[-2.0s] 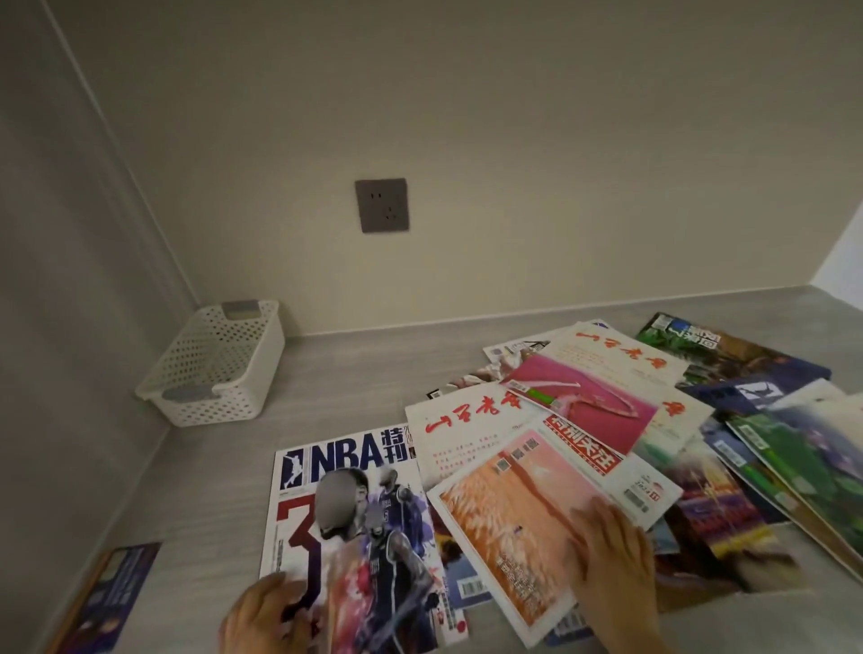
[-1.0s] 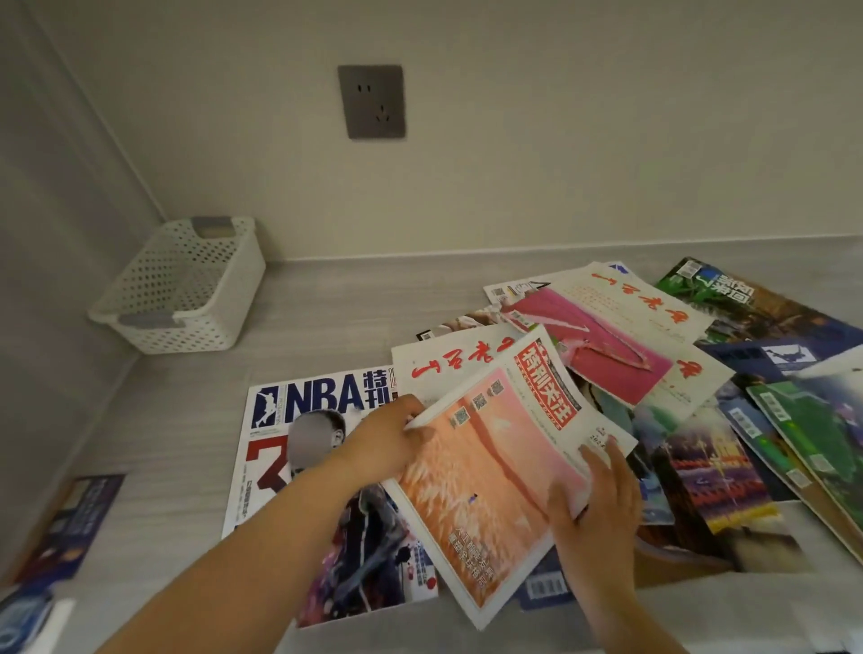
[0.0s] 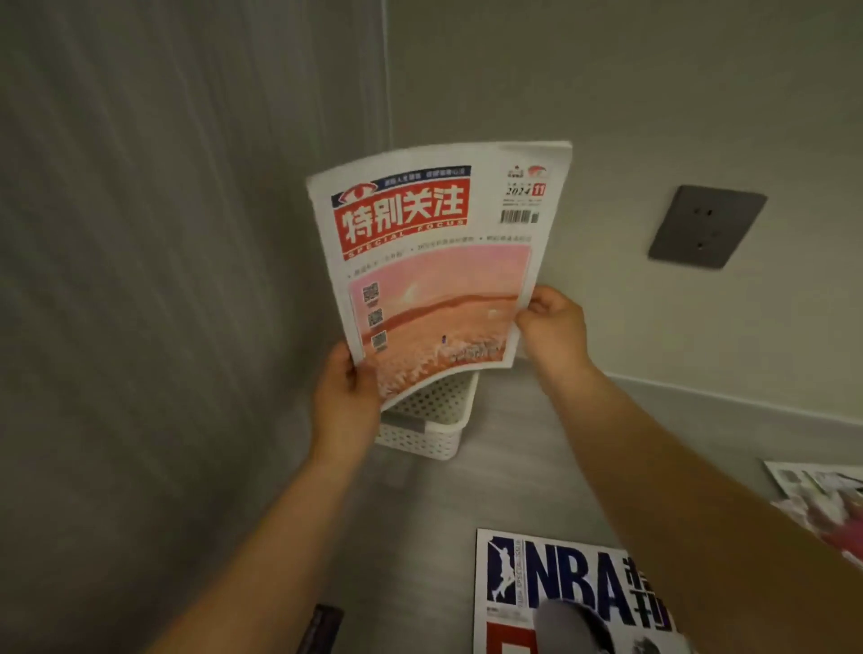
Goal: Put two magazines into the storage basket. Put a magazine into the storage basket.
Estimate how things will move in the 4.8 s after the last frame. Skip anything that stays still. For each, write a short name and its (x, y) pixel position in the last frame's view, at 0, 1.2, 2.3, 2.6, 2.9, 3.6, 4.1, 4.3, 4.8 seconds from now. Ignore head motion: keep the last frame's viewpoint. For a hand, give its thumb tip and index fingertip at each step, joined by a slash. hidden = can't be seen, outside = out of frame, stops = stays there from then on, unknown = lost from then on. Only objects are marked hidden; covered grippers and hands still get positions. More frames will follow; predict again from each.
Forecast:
Special Focus magazine with orange field cover: (438, 270) (362, 301) (376, 316) stops
NBA magazine with large number 3: (566, 607) (566, 607) (566, 607) (566, 607) outside (504, 477) (422, 247) (414, 271) (399, 314)
left hand: (373, 352)/(384, 332) (354, 372)/(356, 348) (469, 571)/(480, 551) (530, 639)/(496, 555) (520, 649)/(529, 619) (460, 533)/(477, 501) (370, 291)/(375, 264) (376, 320)/(386, 295) (363, 371)/(363, 349)
right hand: (512, 318)/(498, 298) (371, 325)/(372, 291) (524, 440)/(523, 405) outside/(682, 628) outside (614, 493)/(606, 483) (503, 216)/(496, 207) (470, 247)/(462, 240) (438, 293)/(432, 288)

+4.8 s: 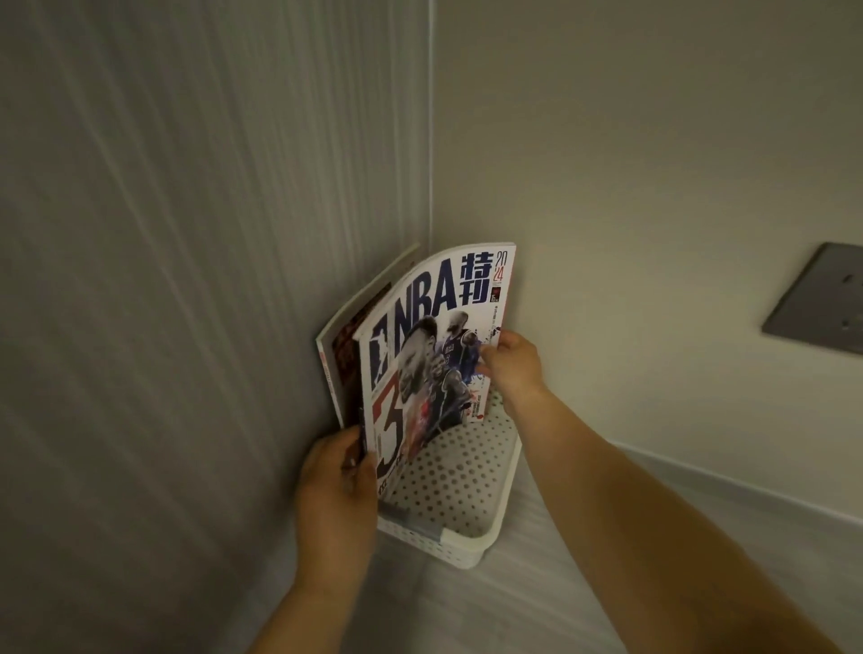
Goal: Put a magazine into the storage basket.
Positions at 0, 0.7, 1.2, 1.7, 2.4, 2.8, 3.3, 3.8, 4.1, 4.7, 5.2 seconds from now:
NBA magazine with large number 3: (429, 364) (387, 358) (384, 353) (371, 335) stops
white magazine with brown forest cover: outside outside outside outside outside outside outside (559, 376) (466, 326) (428, 376) (378, 355)
left hand: (371, 454)/(374, 423) (389, 499)/(363, 433) (381, 544)/(385, 499) outside outside outside outside (418, 482)/(430, 452) (387, 437)/(394, 419) (380, 459)/(380, 461) (366, 484)/(365, 461)
right hand: (476, 350)/(469, 345) (376, 368)/(414, 352) (445, 411)/(448, 368) outside outside outside outside (658, 380)/(645, 350) (546, 313)/(541, 293) (458, 357)/(496, 325) (387, 339)/(414, 314)

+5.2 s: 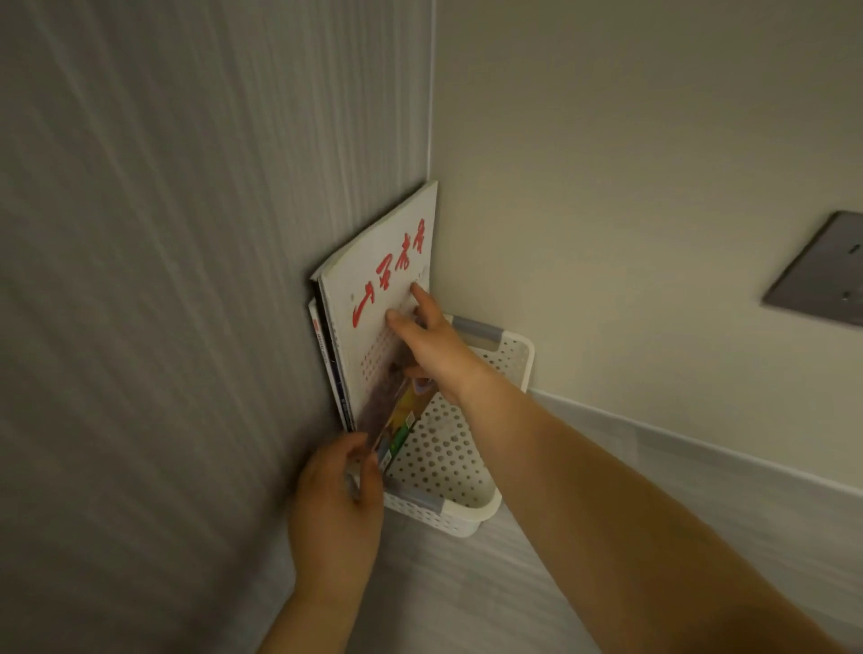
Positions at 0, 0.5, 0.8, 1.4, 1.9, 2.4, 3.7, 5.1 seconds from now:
white magazine with pink lake cover: outside outside outside outside outside outside (453, 269) (390, 319)
left hand: (364, 457)/(362, 435) (396, 487)/(401, 453) outside outside outside outside (391, 419)/(389, 412) (372, 470)/(377, 426)
right hand: (383, 309)/(410, 283) (457, 351)/(468, 318) (717, 492)/(691, 456) outside outside outside (565, 271)/(549, 246) (399, 334)/(413, 299)

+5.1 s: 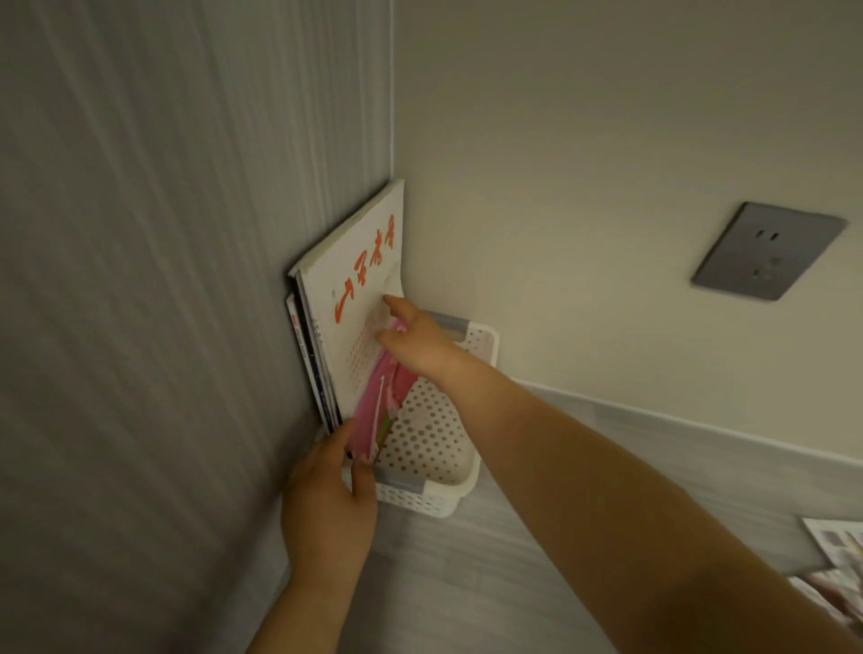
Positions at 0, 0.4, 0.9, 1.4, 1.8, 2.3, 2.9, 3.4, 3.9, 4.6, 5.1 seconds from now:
white magazine with pink lake cover: (357, 317) (347, 249) stops
English magazine with woman and pink title: outside outside outside outside outside outside (461, 282) (408, 339) (377, 344) (377, 339) (359, 336)
left hand: (355, 459)/(357, 417) (515, 556)/(532, 539) outside outside outside outside (393, 388)/(406, 375) (351, 426)/(353, 417) (351, 436)/(354, 425) (355, 461)/(354, 423) (354, 463)/(359, 433)
right hand: (373, 327)/(383, 293) (583, 414)/(559, 394) outside outside outside outside (555, 270)/(544, 265) (457, 329)/(449, 311) (366, 346)/(377, 310) (395, 317)/(408, 292) (389, 305)/(390, 274)

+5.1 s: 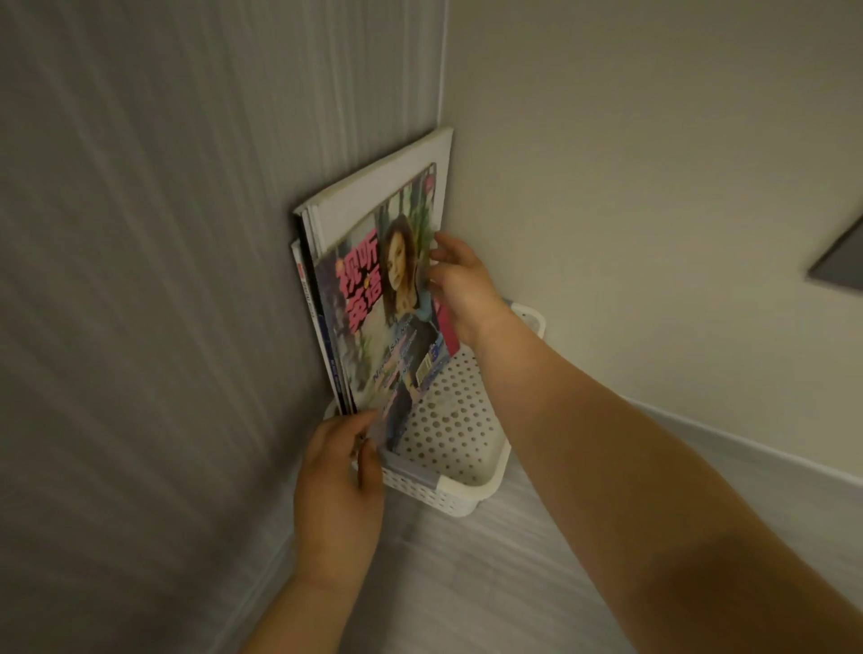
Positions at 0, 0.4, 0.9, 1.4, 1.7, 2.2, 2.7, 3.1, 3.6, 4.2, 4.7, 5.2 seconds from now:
white magazine with green landscape cover: outside outside outside outside outside outside outside (859, 534) (520, 266) (445, 285) (416, 282) (401, 281)
left hand: (363, 444)/(372, 412) (372, 447)/(382, 424) outside outside outside outside outside outside (428, 432)/(418, 391) (381, 408)/(369, 400) (363, 400)/(360, 407) (372, 403)/(369, 415)
right hand: (423, 274)/(428, 241) (449, 287)/(457, 256) outside/(844, 533) outside unknown

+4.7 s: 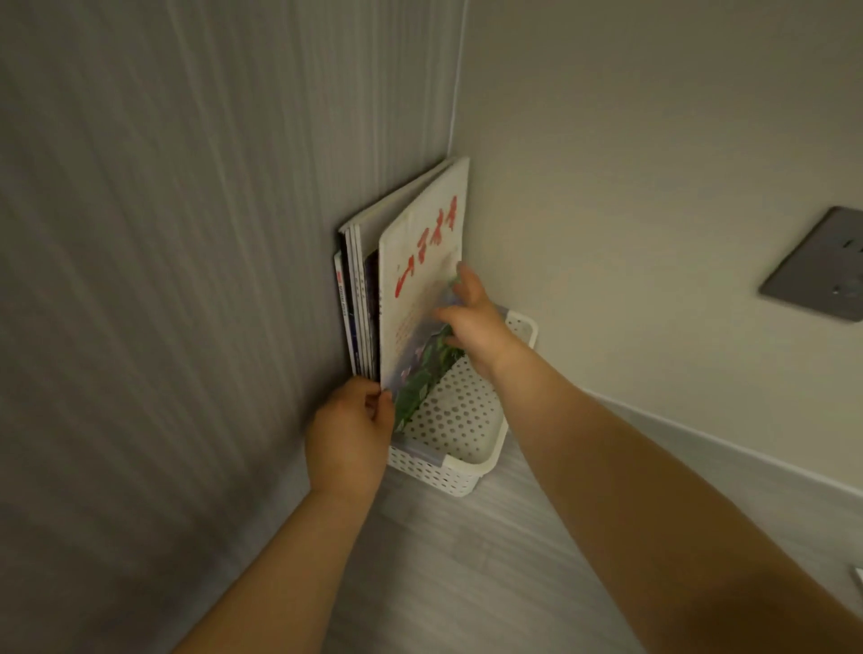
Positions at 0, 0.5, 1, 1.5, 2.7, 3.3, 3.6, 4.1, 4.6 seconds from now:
white magazine with green landscape cover: (421, 290) (407, 288) (373, 288) stops
black-bordered magazine with woman and reaching hands: outside outside outside outside outside (675, 417) (505, 265) (452, 329) (424, 322)
left hand: (380, 389)/(377, 395) (388, 391)/(385, 401) (649, 623)/outside outside outside (579, 509)/(585, 464) (448, 362)/(466, 383) (401, 395)/(400, 411) (379, 395)/(381, 397)
right hand: (431, 310)/(451, 263) (440, 326)/(445, 279) (747, 499)/(707, 468) outside outside (723, 461)/(729, 444) (579, 281)/(581, 265) (494, 317)/(488, 307) (429, 331)/(442, 287)

